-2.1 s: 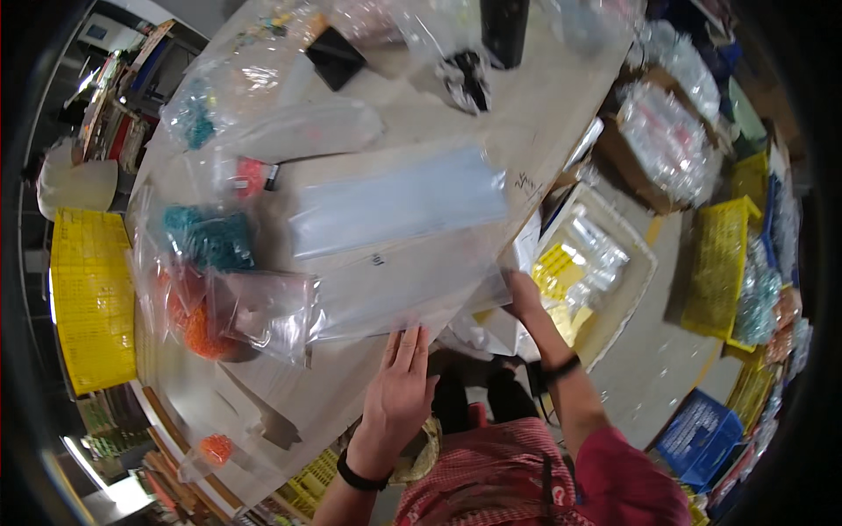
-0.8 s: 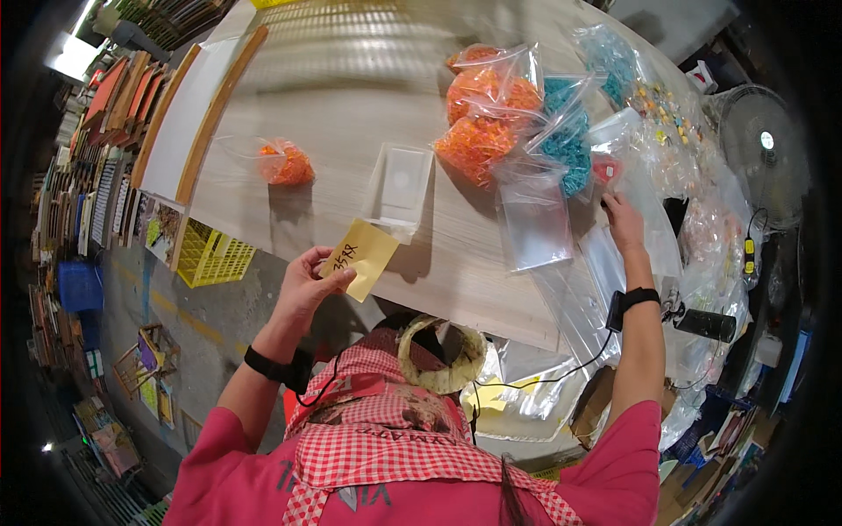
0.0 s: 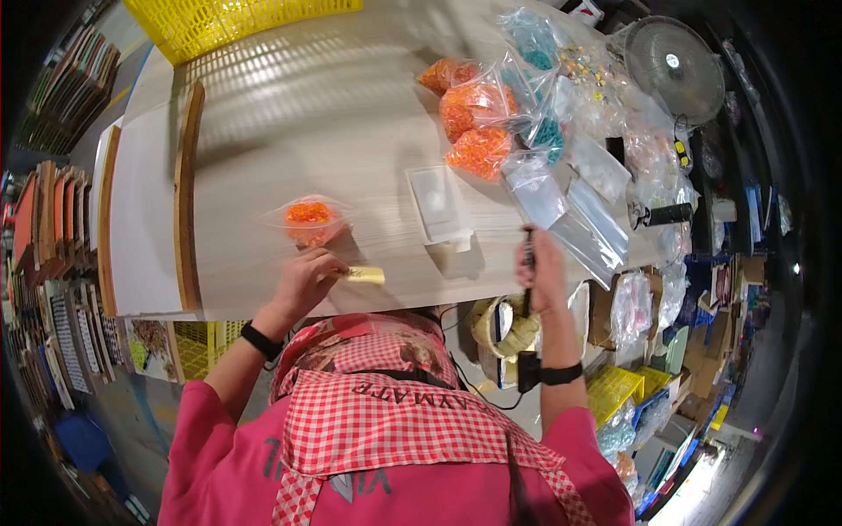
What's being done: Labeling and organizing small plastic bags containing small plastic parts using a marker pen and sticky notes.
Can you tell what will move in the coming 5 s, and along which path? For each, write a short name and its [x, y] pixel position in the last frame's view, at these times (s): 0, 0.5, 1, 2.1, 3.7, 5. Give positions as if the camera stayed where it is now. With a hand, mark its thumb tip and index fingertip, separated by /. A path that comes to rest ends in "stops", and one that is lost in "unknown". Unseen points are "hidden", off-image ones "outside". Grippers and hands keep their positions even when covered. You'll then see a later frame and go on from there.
yellow paper note: [364, 275] [377, 261] [375, 256] stops
black marker pen: [529, 270] [413, 297] [410, 250] [537, 235] [399, 266] [403, 267]
left hand: [338, 275]/[340, 270] [364, 264]/[363, 242] [385, 271]/[389, 266] [331, 296]/[332, 291] [356, 302]/[358, 282] [350, 302]/[348, 286]
right hand: [540, 233]/[526, 230] [412, 290]/[403, 281] [414, 241]/[412, 234] [582, 221]/[549, 217] [385, 256]/[387, 251] [382, 259]/[386, 259]

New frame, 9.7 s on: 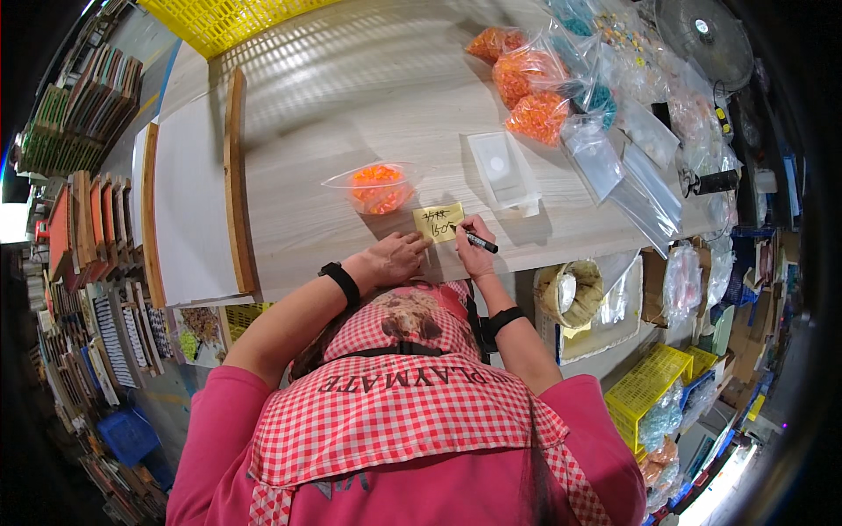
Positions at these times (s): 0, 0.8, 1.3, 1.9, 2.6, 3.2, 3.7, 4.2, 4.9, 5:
yellow paper note: [438, 222] [441, 225] [448, 229] [468, 213] [379, 169] [379, 182] [385, 178] [380, 178] [383, 173] [389, 178]
black marker pen: [476, 239] [475, 238] [481, 213] [505, 210] [427, 175] [408, 194] [393, 166] [406, 155] [400, 179] [408, 180]
black marker cap: hidden [415, 250] [415, 248] [388, 223] hidden hidden hidden hidden hidden hidden
left hand: [419, 276]/[415, 260] [424, 266]/[415, 251] [425, 262]/[413, 251] [398, 244]/[394, 236] [364, 193]/[360, 184] [352, 162]/[345, 161] [359, 163]/[352, 163] [360, 160]/[354, 159] [367, 164]/[361, 164] [369, 165]/[363, 164]
right hand: [458, 228]/[462, 230] [453, 229]/[452, 235] [475, 216]/[483, 217] [488, 225]/[493, 216] [423, 183]/[409, 160] [420, 192]/[405, 182] [408, 166]/[395, 154] [416, 171]/[404, 163] [410, 178]/[409, 173] [419, 176]/[410, 172]

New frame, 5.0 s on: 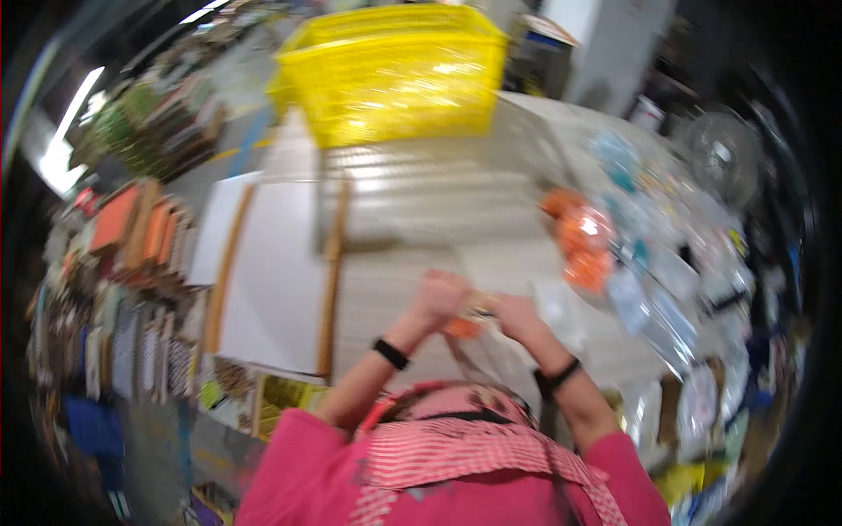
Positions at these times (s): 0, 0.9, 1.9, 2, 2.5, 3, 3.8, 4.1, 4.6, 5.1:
yellow paper note: [476, 309] [475, 316] hidden hidden hidden hidden hidden [466, 328] stops
black marker pen: [484, 313] [538, 281] [518, 290] [504, 300] [451, 348] [446, 381] [439, 396] [450, 396] [441, 411] [449, 400]
small clear bag of orange parts: [463, 325] [473, 329] hidden hidden [452, 352] stops
black marker cap: hidden [452, 319] [470, 336] [477, 333] hidden hidden hidden hidden hidden hidden
left hand: [463, 296]/[458, 294] [450, 330]/[451, 301] [477, 340]/[480, 328] [482, 342]/[479, 337] [441, 382]/[443, 369] [440, 406]/[443, 407] [443, 414]/[428, 408] [450, 419]/[430, 415] [446, 426]/[436, 415] [458, 414]/[441, 406]
right hand: [494, 311]/[486, 306] [521, 260]/[508, 286] [484, 291]/[493, 309] [476, 298]/[490, 313] [451, 317]/[439, 315] [452, 381]/[433, 380] [455, 389]/[439, 391] [456, 402]/[445, 399] [460, 409]/[438, 402] [465, 398]/[447, 391]

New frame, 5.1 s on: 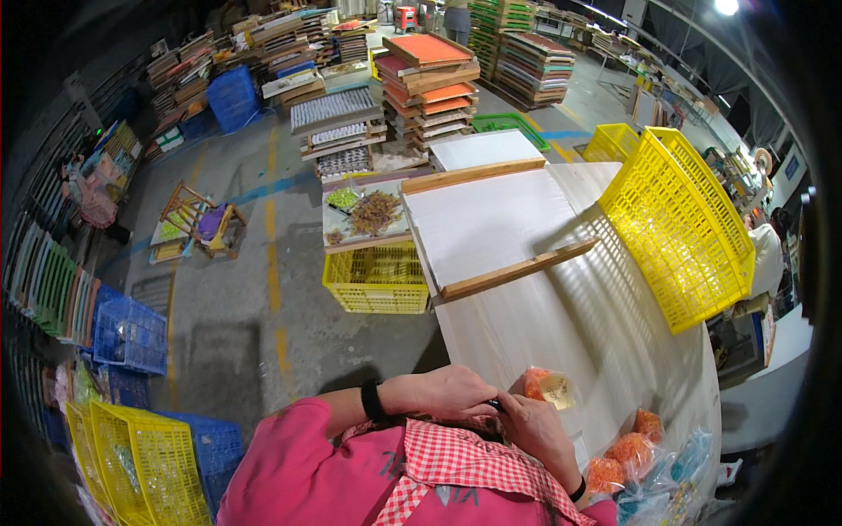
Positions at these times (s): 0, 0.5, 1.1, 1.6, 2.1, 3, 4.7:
yellow paper note: [556, 391] [556, 391] [556, 391] [562, 392] [560, 400] [529, 408] [529, 408]
black marker pen: [496, 404] [501, 407] [568, 400] [574, 424] [579, 413] [571, 407] [586, 405]
small clear bag of orange parts: [539, 384] [539, 384] [539, 384] [541, 380] [537, 404] hidden hidden
left hand: [492, 415]/[487, 400] [496, 415]/[488, 400] [520, 402]/[518, 394] [540, 410]/[554, 408] [552, 398]/[557, 392] [524, 400]/[529, 386] [523, 400]/[535, 392]
right hand: [499, 416]/[501, 399] [502, 419]/[503, 396] [564, 411]/[571, 398] [568, 432]/[578, 425] [569, 419]/[581, 405] [570, 420]/[575, 419] [572, 413]/[576, 407]

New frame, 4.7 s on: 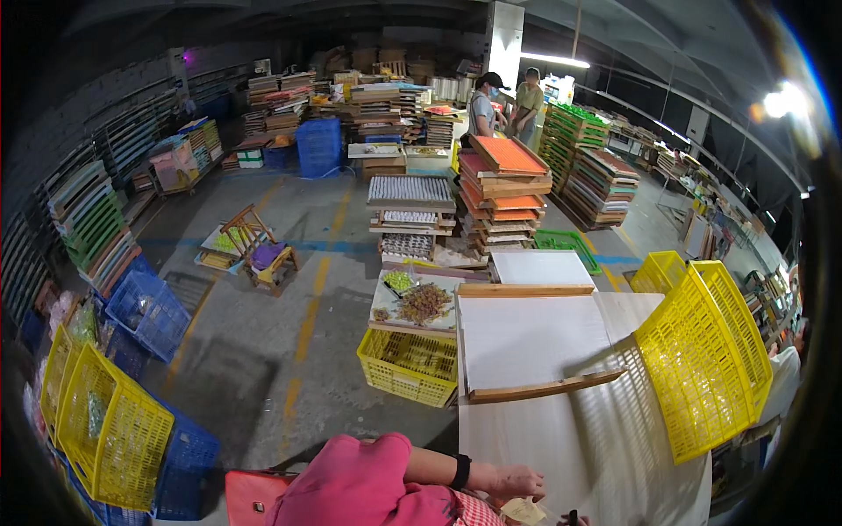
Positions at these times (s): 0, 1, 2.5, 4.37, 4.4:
black marker pen: [574, 518] [516, 508] [532, 521] [517, 518] [517, 518]
left hand: [515, 504]/[528, 499] [505, 508]/[525, 500] [496, 497]/[507, 491] [505, 503]/[510, 498] [505, 503]/[511, 498]
right hand: [557, 524]/[563, 519] [515, 513]/[518, 505] [528, 525]/[534, 519] [521, 522]/[524, 516] [521, 523]/[524, 517]

